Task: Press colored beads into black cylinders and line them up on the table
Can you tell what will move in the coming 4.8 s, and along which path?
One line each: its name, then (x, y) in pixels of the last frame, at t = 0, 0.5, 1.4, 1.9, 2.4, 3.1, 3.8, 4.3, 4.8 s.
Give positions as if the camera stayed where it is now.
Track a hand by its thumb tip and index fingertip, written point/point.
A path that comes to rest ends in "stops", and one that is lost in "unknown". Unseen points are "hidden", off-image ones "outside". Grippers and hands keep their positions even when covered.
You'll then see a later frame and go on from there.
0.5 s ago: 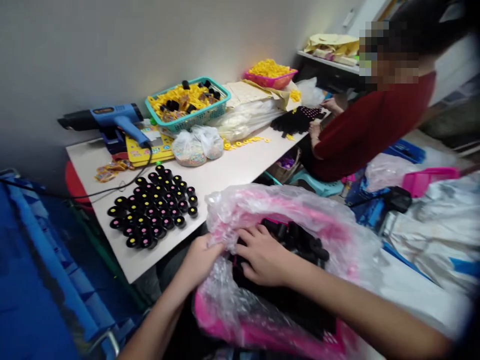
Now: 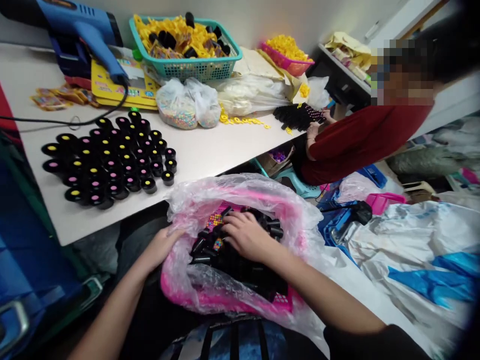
pink plastic basket: (236, 255) (236, 249) (231, 242) stops
clear plastic liner bag: (240, 190) (220, 188) stops
black cylinder: hidden hidden (199, 275) (201, 267) hidden hidden hidden hidden (178, 244)
right hand: (228, 242)/(222, 231) (211, 256)/(207, 244) (233, 257)/(232, 253) (230, 241)/(224, 231) (226, 269)/(223, 270) (220, 247)/(218, 238) (206, 245)/(206, 249) (204, 245)/(206, 247) (213, 233)/(216, 227)

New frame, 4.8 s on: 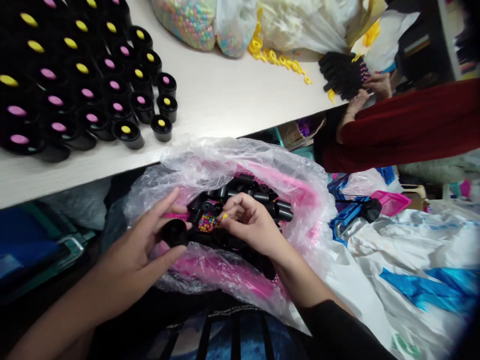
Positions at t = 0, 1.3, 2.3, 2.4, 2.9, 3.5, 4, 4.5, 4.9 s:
black cylinder: (175, 233) (213, 235) (182, 210) (216, 130) (210, 100) stops
black cylinder: hidden hidden hidden hidden hidden (216, 202) (186, 201) (200, 234) (199, 235)
yellow bead: (225, 217) hidden (182, 208) (215, 129) (212, 94) stops
left hand: (182, 240)/(178, 196) (202, 246)/(223, 224) (164, 183)/(164, 163) (158, 184)/(163, 168) (193, 230)/(198, 228) (206, 204)/(208, 191) (196, 203)/(189, 188) (190, 232)/(200, 226) (189, 236)/(196, 234)
right hand: (225, 223)/(229, 215) (208, 245)/(222, 219) (178, 225)/(171, 183) (208, 140)/(207, 115) (225, 132)/(213, 127) (224, 218)/(223, 195) (215, 236)/(205, 223) (218, 242)/(221, 235) (217, 237)/(224, 231)

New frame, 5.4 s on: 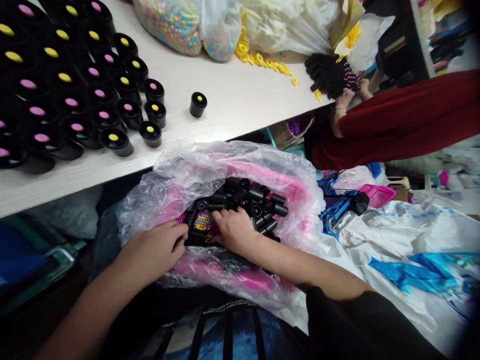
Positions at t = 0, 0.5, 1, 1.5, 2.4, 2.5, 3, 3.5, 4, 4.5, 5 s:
black cylinder: (180, 241) (207, 247) (204, 253) (199, 250) (199, 246) (199, 245) (199, 242) (200, 231) (202, 234) (185, 219) (175, 120)
pink bead: hidden hidden hidden hidden hidden hidden (223, 218) (209, 226) (196, 181) (185, 144) (175, 114)
left hand: (180, 241)/(183, 245) (207, 246)/(207, 245) (197, 259)/(202, 244) (196, 258)/(202, 245) (198, 257)/(207, 242) (198, 251)/(208, 231) (204, 250)/(197, 198) (203, 237)/(208, 206) (199, 243)/(207, 205) (183, 211)/(171, 172) (200, 226)/(207, 215)
right hand: (212, 238)/(215, 218) (228, 250)/(226, 205) (221, 228)/(220, 225) (206, 229)/(208, 232) (205, 224)/(206, 223) (212, 218)/(212, 217) (221, 223)/(218, 216) (208, 231)/(208, 230) (202, 245)/(218, 222) (190, 235)/(173, 211) (184, 128)/(186, 99)

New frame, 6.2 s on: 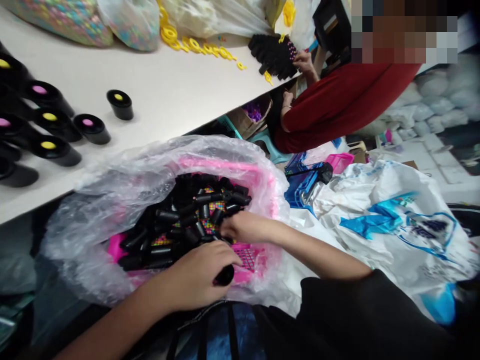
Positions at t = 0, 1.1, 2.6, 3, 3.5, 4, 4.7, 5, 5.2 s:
clear plastic liner bag: (176, 160) (176, 160) (206, 159) (203, 156) (198, 155) stops
black cylinder: (223, 275) (192, 265) (220, 239) (219, 237) (220, 240) (219, 241) (188, 232) stops
left hand: (226, 277)/(238, 266) (191, 269)/(204, 258) (206, 239)/(223, 233) (207, 235)/(221, 231) (210, 233)/(222, 228) (214, 231)/(223, 225) (186, 236)/(193, 218) stops
right hand: (226, 234)/(224, 239) (244, 197)/(241, 192) (269, 201)/(265, 206) (275, 180)/(272, 189) (249, 203)/(248, 206) (246, 204)/(247, 208) (203, 230)/(199, 232) (193, 231)/(195, 231) (193, 233)/(195, 233)

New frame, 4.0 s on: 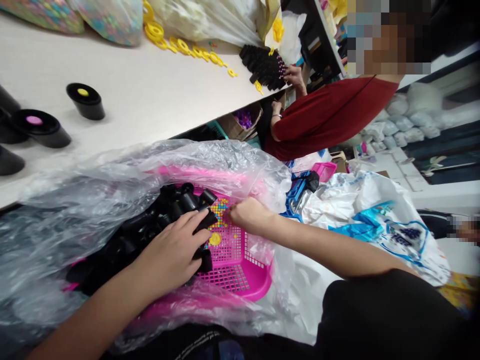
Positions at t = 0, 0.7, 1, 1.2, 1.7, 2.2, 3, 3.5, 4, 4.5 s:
black cylinder: (203, 261) (163, 257) (163, 257) (162, 257) (157, 260) (159, 261) (141, 260) (134, 258) (128, 256) (118, 258)
yellow bead: hidden (176, 257) (168, 254) (167, 257) (163, 265) (162, 256) (149, 266) (190, 266) (179, 244) (140, 251)
left hand: (198, 249)/(209, 241) (160, 263)/(172, 238) (162, 263)/(173, 240) (162, 266)/(172, 239) (160, 265)/(167, 240) (165, 268)/(172, 245) (142, 269)/(155, 239) (176, 262)/(196, 242) (127, 261)/(140, 231) (118, 265)/(130, 230)
right hand: (235, 215)/(236, 219) (180, 258)/(176, 261) (169, 257)/(172, 257) (168, 262)/(171, 260) (170, 263)/(164, 267) (161, 259)/(168, 258) (164, 278)/(166, 277) (197, 213)/(176, 238) (178, 249)/(172, 239) (141, 260)/(132, 248)

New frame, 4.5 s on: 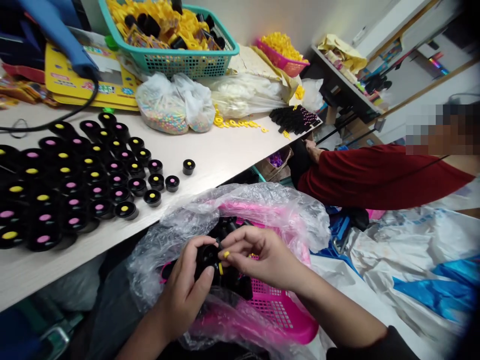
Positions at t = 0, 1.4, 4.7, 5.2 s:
black cylinder: (207, 260) (195, 268) (194, 181) (194, 181)
yellow bead: (226, 254) hidden (194, 177) (194, 177)
left hand: (208, 264)/(212, 243) (196, 258)/(201, 251) (210, 255)/(213, 245) (288, 264)/(286, 267)
right hand: (228, 259)/(221, 252) (201, 284)/(192, 249) unknown

